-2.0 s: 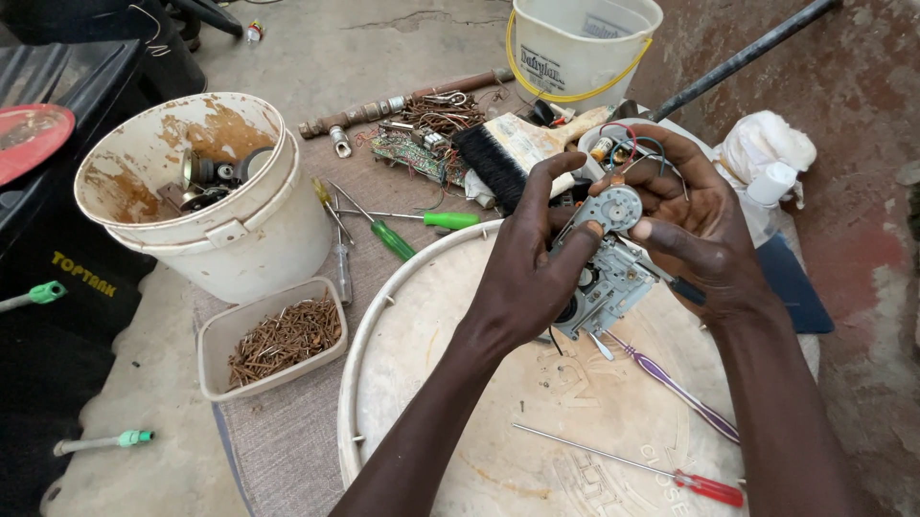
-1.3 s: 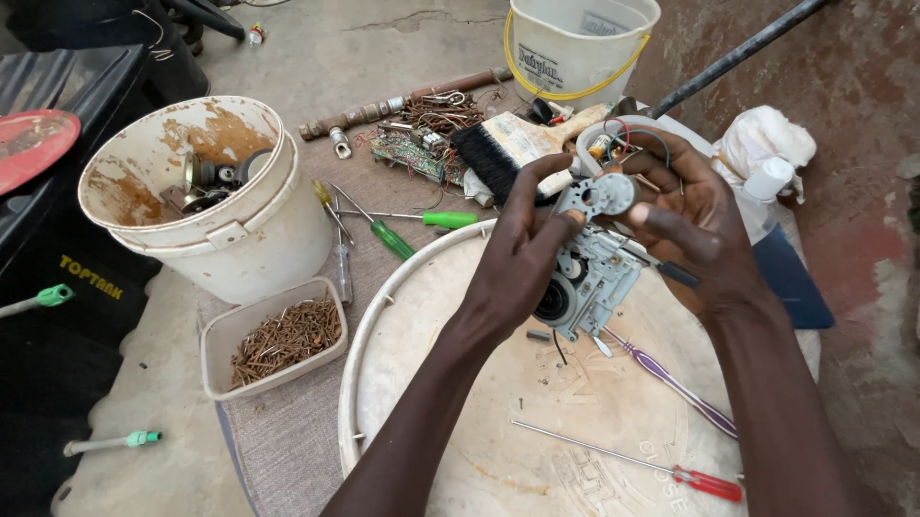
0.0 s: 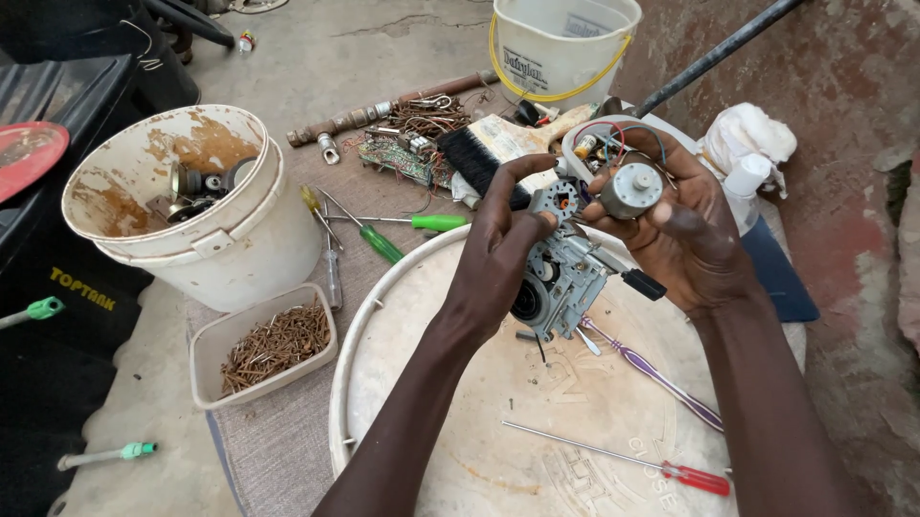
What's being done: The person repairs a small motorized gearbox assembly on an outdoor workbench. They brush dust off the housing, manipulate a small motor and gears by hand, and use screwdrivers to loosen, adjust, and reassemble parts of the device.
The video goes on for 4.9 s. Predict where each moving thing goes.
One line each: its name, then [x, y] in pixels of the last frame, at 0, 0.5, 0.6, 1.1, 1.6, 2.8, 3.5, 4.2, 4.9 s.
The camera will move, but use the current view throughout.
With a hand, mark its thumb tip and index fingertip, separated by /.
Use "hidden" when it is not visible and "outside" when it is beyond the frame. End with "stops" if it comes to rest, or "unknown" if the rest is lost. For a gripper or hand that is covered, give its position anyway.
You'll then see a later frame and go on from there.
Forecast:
small round silver motor with wires: [631, 190] [629, 189] [629, 189] [628, 194] [609, 190] [586, 208] stops
left hand: [547, 219]/[558, 166] [546, 217]/[559, 165] [547, 218]/[560, 165] [549, 221]/[561, 165] [557, 221]/[560, 159] [559, 226]/[558, 162] [559, 226]/[555, 170] [556, 223]/[561, 190] [559, 222]/[567, 187]
right hand: [656, 207]/[619, 136] [646, 209]/[620, 136] [646, 209]/[620, 135] [642, 215]/[617, 128] [630, 205]/[609, 132] [605, 220]/[578, 157] [597, 221]/[574, 160] stops

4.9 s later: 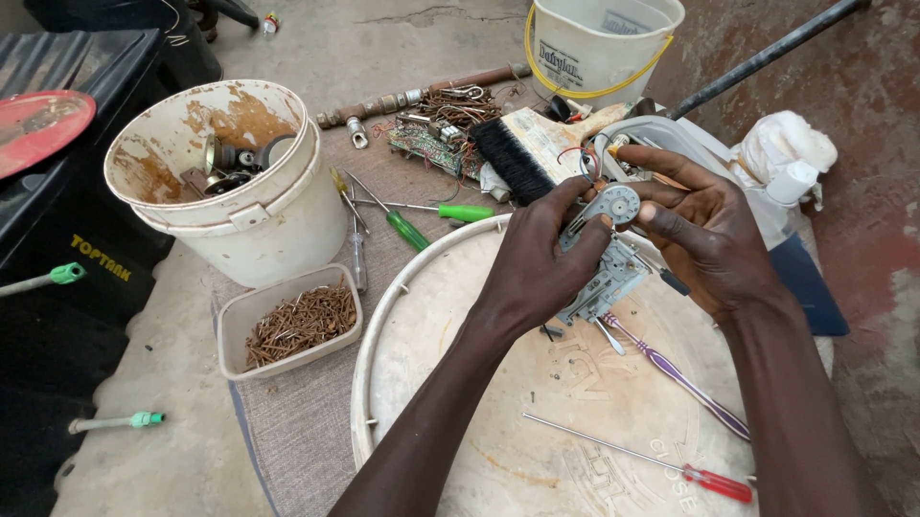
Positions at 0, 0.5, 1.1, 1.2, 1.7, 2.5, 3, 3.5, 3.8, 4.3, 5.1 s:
grey metal gearbox assembly: [604, 267] [603, 265] [603, 266] [603, 266] [598, 262] [595, 261] [593, 262] [594, 260] [592, 259] [588, 258] [584, 257]
small round silver motor with wires: [620, 203] [619, 201] [617, 200] [617, 200] [610, 201] [606, 202] [604, 203] [604, 200] [602, 200] [599, 198] hidden
left hand: [602, 215]/[608, 181] [602, 215]/[606, 179] [601, 214]/[610, 185] [600, 214]/[612, 187] [594, 215]/[615, 186] [602, 204]/[595, 169] [603, 213]/[600, 179] [604, 210]/[600, 180] [606, 210]/[601, 178] [600, 210]/[593, 175] [594, 209]/[587, 178]
right hand: [635, 211]/[617, 153] [636, 213]/[617, 156] [634, 212]/[617, 157] [634, 212]/[618, 156] [623, 213]/[614, 158] [621, 214]/[617, 176] [617, 213]/[615, 175] [618, 211]/[617, 173] [621, 209]/[618, 174] [613, 212]/[610, 173] [606, 213]/[604, 177]

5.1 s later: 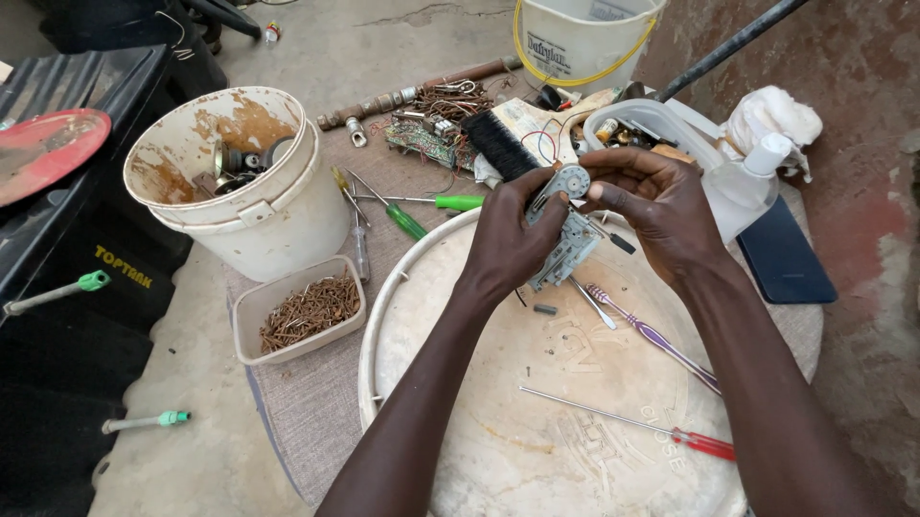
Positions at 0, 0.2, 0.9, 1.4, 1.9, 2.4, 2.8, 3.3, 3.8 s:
grey metal gearbox assembly: [566, 236] [565, 236] [567, 235] [564, 234] [564, 234] [563, 237] [562, 235] [561, 234] [511, 216]
left hand: [570, 188]/[565, 161] [567, 190]/[564, 165] [569, 190]/[566, 164] [569, 186]/[561, 157] [567, 187]/[562, 156] [567, 192]/[561, 163] [565, 189]/[561, 160] [563, 191]/[558, 161] [504, 182]/[503, 156]
right hand: [585, 192]/[582, 159] [583, 195]/[581, 162] [580, 198]/[578, 159] [577, 195]/[577, 157] [576, 194]/[576, 157] [576, 200]/[576, 153] [572, 199]/[571, 155] [571, 197]/[569, 153] [606, 218]/[595, 187]

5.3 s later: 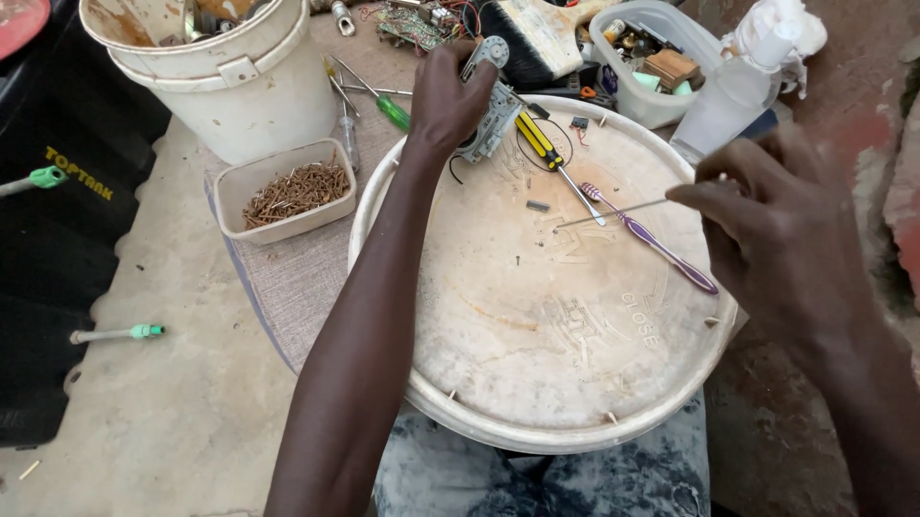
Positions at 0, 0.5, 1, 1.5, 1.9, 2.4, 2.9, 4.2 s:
red-handled screwdriver: [647, 204] [647, 149] [671, 149] [629, 177] [607, 194] [610, 195] [613, 195] [656, 213]
tiny screw: [539, 244] [539, 244] [539, 244] [539, 244] [539, 244] [549, 248] [548, 247] [561, 232]
right hand: [699, 211]/[671, 188] [684, 131]/[668, 132] [718, 153]/[692, 110] [667, 164]/[646, 153] [643, 180]/[627, 173] [648, 184]/[628, 176] [653, 184]/[627, 178] [705, 213]/[679, 197]

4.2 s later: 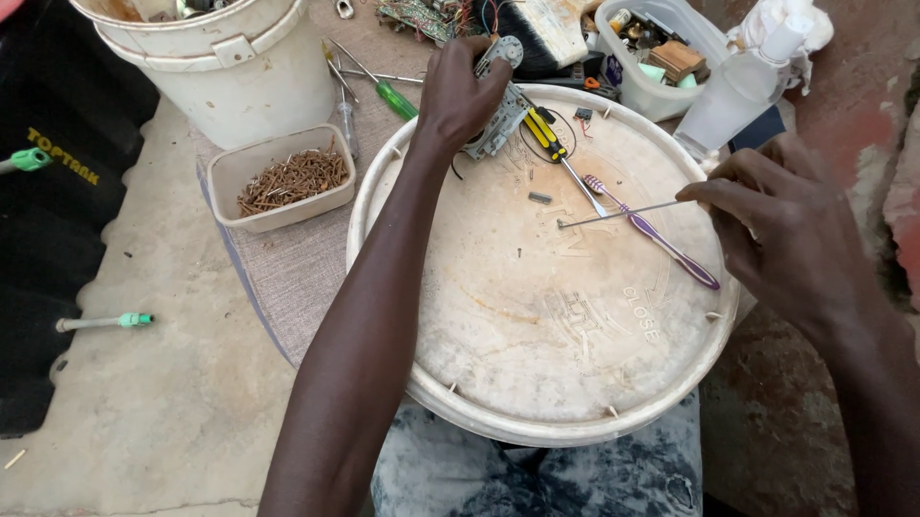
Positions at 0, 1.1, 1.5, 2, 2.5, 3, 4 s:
grey metal gearbox assembly: [499, 106] [497, 108] [504, 103] [512, 117] [511, 124] [509, 121] [512, 132]
red-handled screwdriver: [657, 207] [681, 218] [681, 190] [642, 90] [628, 90] [633, 93] [627, 107]
tiny screw: [559, 224] [577, 225] [570, 184] hidden hidden hidden hidden
left hand: [505, 60]/[493, 39] [505, 60]/[497, 45] [508, 56]/[505, 36] [523, 66]/[522, 55] [523, 75]/[527, 94] [518, 76]/[507, 92] [526, 86]/[529, 97]
right hand: [707, 207]/[682, 190] [744, 225]/[714, 208] [756, 193]/[713, 181] [684, 100]/[660, 99] [664, 96]/[643, 94] [676, 106]/[656, 105] [661, 113]/[642, 114]

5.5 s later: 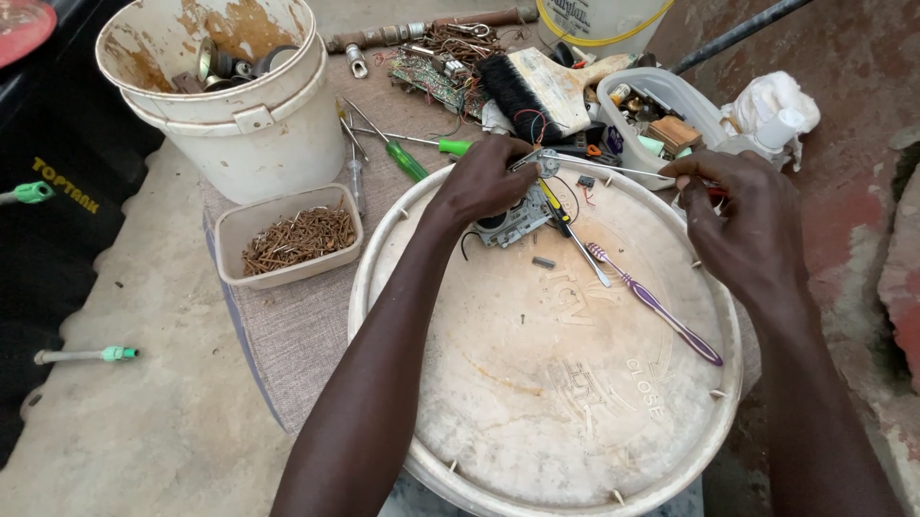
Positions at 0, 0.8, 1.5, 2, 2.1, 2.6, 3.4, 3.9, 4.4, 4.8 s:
left hand: [538, 166]/[533, 177] [541, 167]/[536, 177] [544, 165]/[529, 182] [543, 166]/[542, 154] [542, 165]/[543, 155] [545, 167]/[536, 179] [545, 166]/[541, 153] [545, 167]/[542, 159] [545, 169]/[538, 169] [545, 167]/[521, 184]
right hand: [698, 188]/[664, 168] [707, 171]/[671, 158] [708, 171]/[671, 157] [705, 167]/[672, 154] [707, 168]/[675, 154] [699, 174]/[667, 161] [704, 179]/[667, 164] stops

